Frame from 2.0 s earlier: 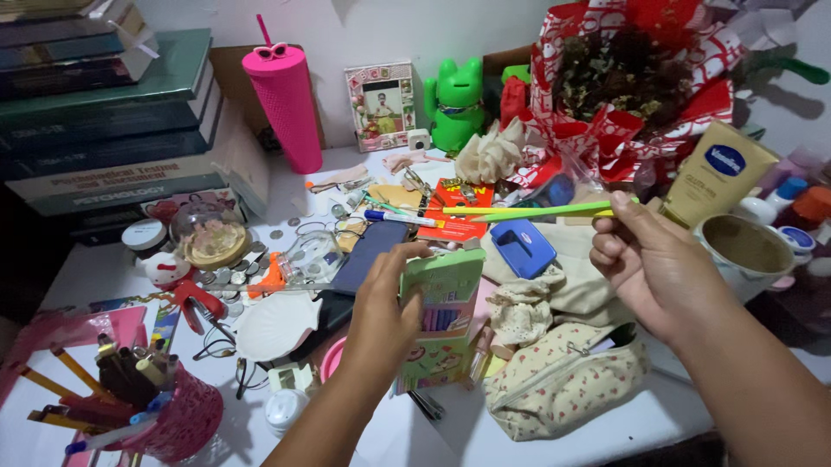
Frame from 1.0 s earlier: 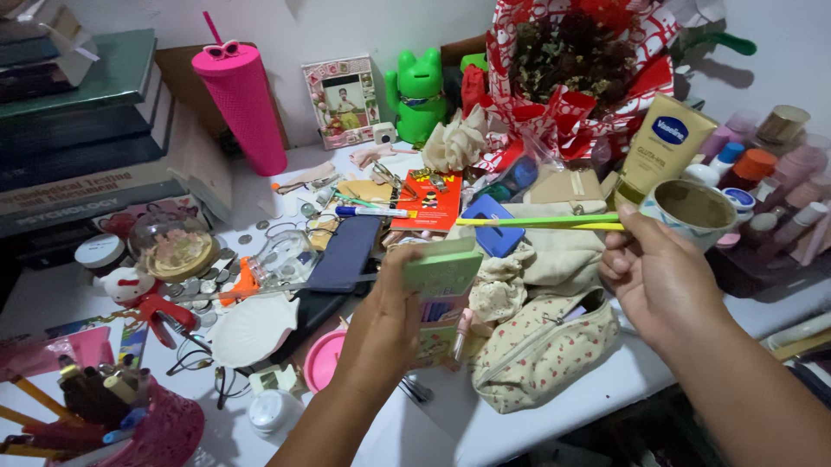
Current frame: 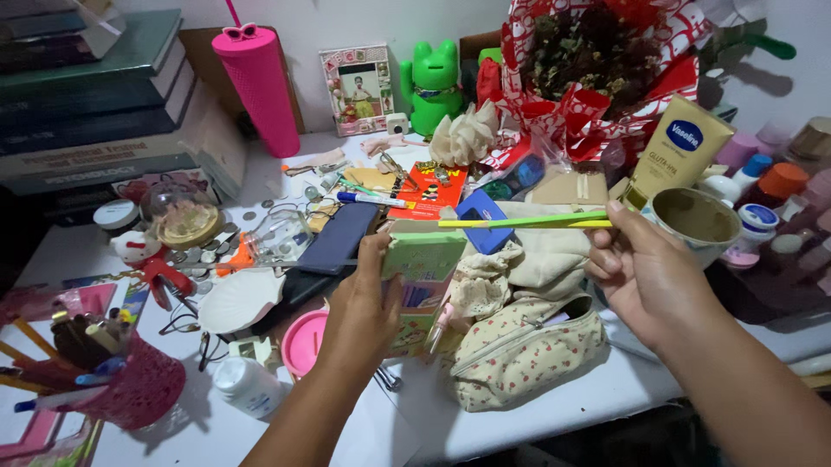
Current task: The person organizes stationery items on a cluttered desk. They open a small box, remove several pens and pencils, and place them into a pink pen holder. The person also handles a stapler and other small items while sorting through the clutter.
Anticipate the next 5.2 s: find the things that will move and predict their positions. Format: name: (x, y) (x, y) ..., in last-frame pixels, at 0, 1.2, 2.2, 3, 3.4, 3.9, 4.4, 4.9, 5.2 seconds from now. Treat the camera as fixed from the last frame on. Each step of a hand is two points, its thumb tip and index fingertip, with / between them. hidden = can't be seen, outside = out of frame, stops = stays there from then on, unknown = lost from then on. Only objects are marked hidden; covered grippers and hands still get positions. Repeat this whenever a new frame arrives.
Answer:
green colored-pencil box: (418, 292) (432, 313) (414, 307) (417, 310) (422, 311) (424, 312) (413, 315) (411, 312) (407, 318)
lime green pencil: (539, 219) (513, 190) (536, 199) (529, 185) (483, 201) (443, 209) (408, 243) hidden hidden
yellow pencil: (526, 224) (516, 214) (524, 200) (491, 262) stops
left hand: (397, 280)/(387, 241) (411, 322)/(432, 295) (391, 307)/(404, 282) (395, 312)/(409, 287) (397, 316)/(415, 291) (400, 327)/(422, 293) (390, 320)/(409, 286) (387, 320)/(406, 283) (386, 314)/(403, 277)
right hand: (615, 204)/(608, 223) (559, 138)/(557, 160) (593, 193)/(583, 207) (571, 169)/(567, 174) (516, 169)/(509, 171) (454, 178)/(439, 173) (401, 242)/(409, 210) (398, 245)/(407, 232) (404, 268)/(404, 256)

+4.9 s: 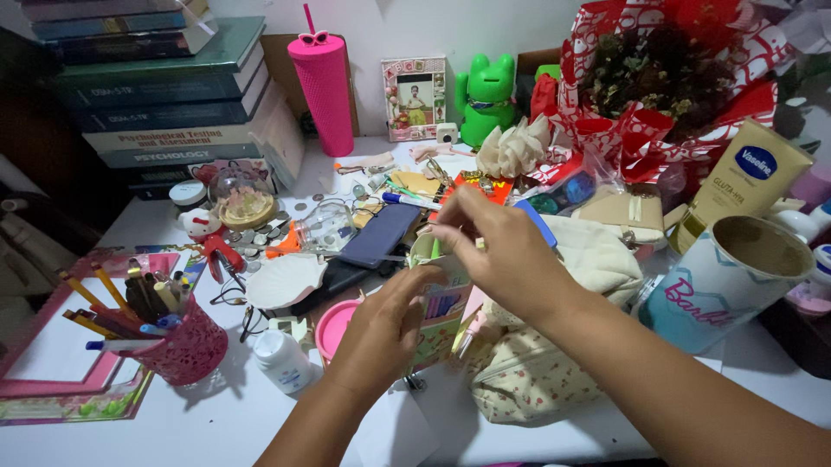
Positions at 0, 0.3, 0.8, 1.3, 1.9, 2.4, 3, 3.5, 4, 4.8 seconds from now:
yellow pencil: (525, 262) (525, 262) (525, 262) (525, 262) (498, 293) (566, 175) (489, 185) (457, 200) hidden hidden
left hand: (417, 309)/(439, 276) (417, 304)/(437, 270) (418, 307)/(435, 270) (420, 307)/(438, 279) (418, 305)/(437, 279) (418, 307)/(438, 281) (418, 322)/(434, 302) (416, 307)/(408, 281) (414, 306)/(405, 276) (413, 302)/(402, 275)
right hand: (436, 237)/(446, 226) (439, 259)/(440, 249) (441, 270)/(435, 265) (498, 222)/(496, 217) (523, 299)/(516, 290) (531, 198)/(517, 207) (460, 223)/(456, 217) (453, 192)/(457, 176) (431, 249)/(440, 246) (436, 245)/(439, 237)

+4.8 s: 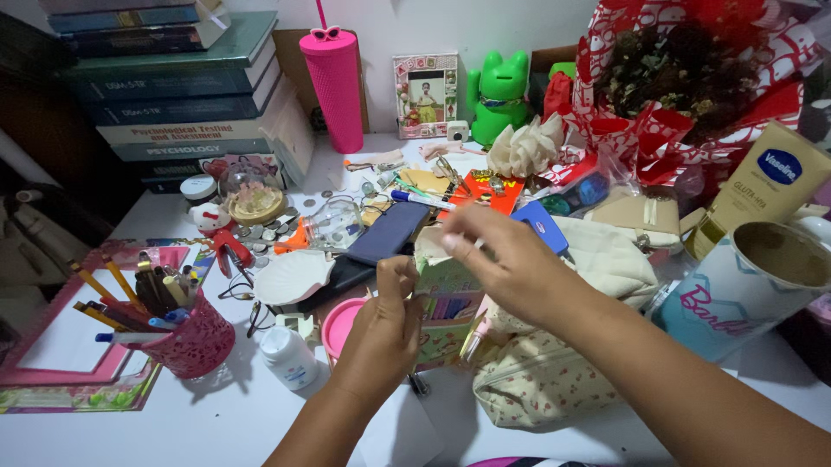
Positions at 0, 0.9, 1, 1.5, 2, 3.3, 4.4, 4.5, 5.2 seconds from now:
green colored-pencil box: (448, 307) (448, 306) (448, 305) (442, 283) (445, 282) (417, 249) (432, 271) (432, 274) (445, 294)
mint green pencil: (415, 188) (415, 188) (415, 188) (415, 188) (415, 188) (409, 181) hidden hidden (611, 163)
white marker with blue cap: (425, 201) (425, 201) (425, 201) (425, 201) (425, 201) (424, 184) (387, 203) stops
left hand: (421, 301)/(411, 273) (422, 298)/(411, 270) (423, 297)/(411, 269) (411, 280)/(397, 252) (433, 283)/(434, 260) (408, 238)/(407, 229) (424, 258)/(423, 249) (425, 264)/(424, 254) (432, 291)/(432, 265)
right hand: (446, 244)/(450, 237) (452, 272)/(449, 250) (457, 273)/(455, 253) (472, 254)/(491, 202) (472, 253)/(469, 229) (439, 218)/(445, 215) (476, 219)/(484, 223) (476, 236)/(473, 238) (524, 198)/(511, 216)

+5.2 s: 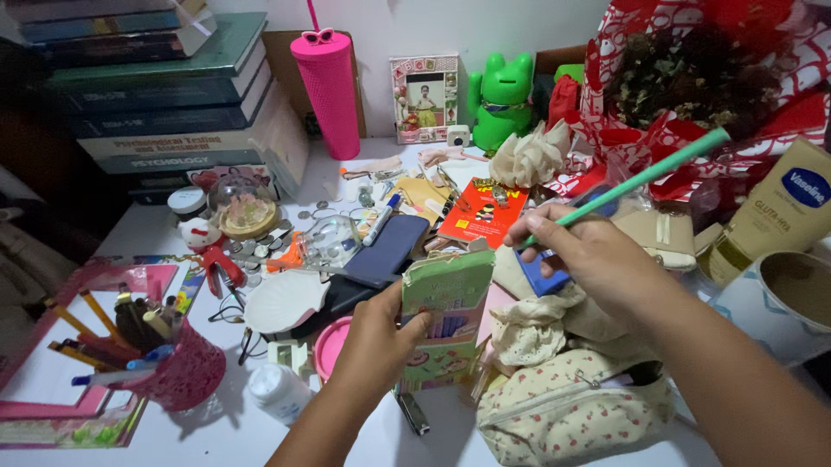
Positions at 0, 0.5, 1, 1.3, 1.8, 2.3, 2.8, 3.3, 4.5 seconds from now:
green colored-pencil box: (444, 322) (453, 326) (472, 327) (484, 323) (471, 329) (476, 330) (485, 325) (466, 331) (469, 326)
mint green pencil: (626, 187) (606, 162) (536, 178) (542, 169) (550, 193) (522, 213) (521, 226) hidden hidden
left hand: (430, 319)/(430, 289) (438, 329)/(435, 296) (459, 332)/(453, 304) (470, 336)/(465, 309) (461, 335)/(448, 315) (464, 340)/(458, 310) (470, 337)/(462, 309) (461, 336)/(456, 310) (462, 332)/(460, 309)
right hand: (529, 221)/(515, 239) (538, 222)/(559, 194) (500, 223)/(507, 201) (503, 222)/(506, 196) (511, 245)/(507, 220) (483, 276)/(480, 256) (518, 228)/(543, 167) (477, 280)/(471, 267) (461, 287)/(470, 272)

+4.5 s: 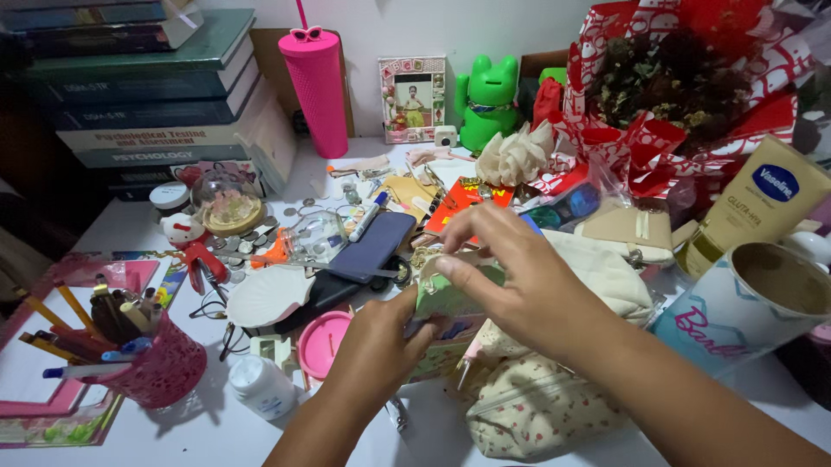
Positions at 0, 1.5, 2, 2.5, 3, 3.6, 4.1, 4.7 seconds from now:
left hand: (442, 327)/(441, 305) (434, 324)/(437, 305) (432, 320)/(435, 298) (435, 318)/(433, 299) (433, 330)/(438, 307) (437, 344)/(440, 317) (427, 344)/(432, 316) (442, 322)/(431, 281)
right hand: (439, 279)/(449, 266) (434, 303)/(435, 277) (435, 298)/(438, 270) (431, 301)/(427, 275) (446, 303)/(442, 280) (456, 311)/(454, 285) (461, 299)/(458, 273) (485, 280)/(477, 236)

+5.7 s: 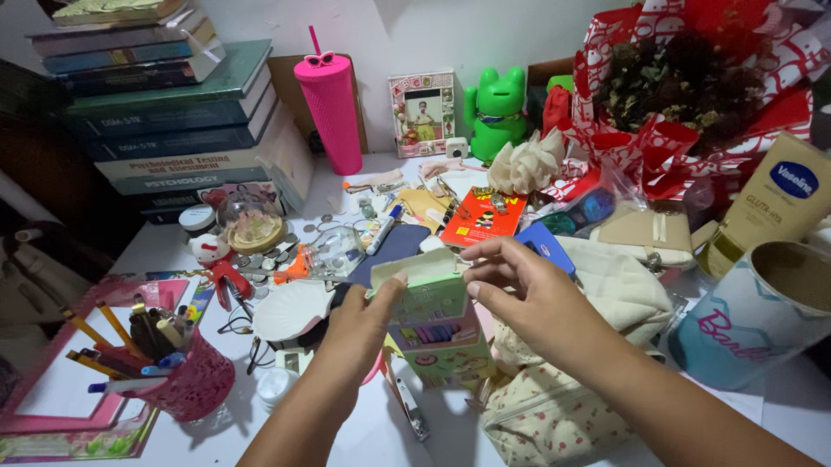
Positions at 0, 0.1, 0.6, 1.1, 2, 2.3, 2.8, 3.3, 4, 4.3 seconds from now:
green colored-pencil box: (438, 324) (438, 327) (450, 324) (457, 327) (458, 334) (523, 310) (516, 358) (450, 381) stops
left hand: (400, 277)/(382, 299) (400, 278)/(396, 290) (425, 280)/(428, 288) (444, 294)/(437, 285) (412, 362)/(412, 344) (417, 399)/(402, 416) (417, 412)/(400, 399) (419, 323)/(407, 325) (448, 271)/(440, 236) (429, 262)/(438, 240)
right hand: (472, 290)/(465, 268) (471, 292)/(462, 269) (468, 301)/(467, 275) (476, 305)/(472, 264) (460, 319)/(447, 311) (521, 301)/(513, 296) (513, 335)/(510, 332) (485, 293)/(484, 282) (460, 261)/(446, 229) (460, 241)/(452, 221)

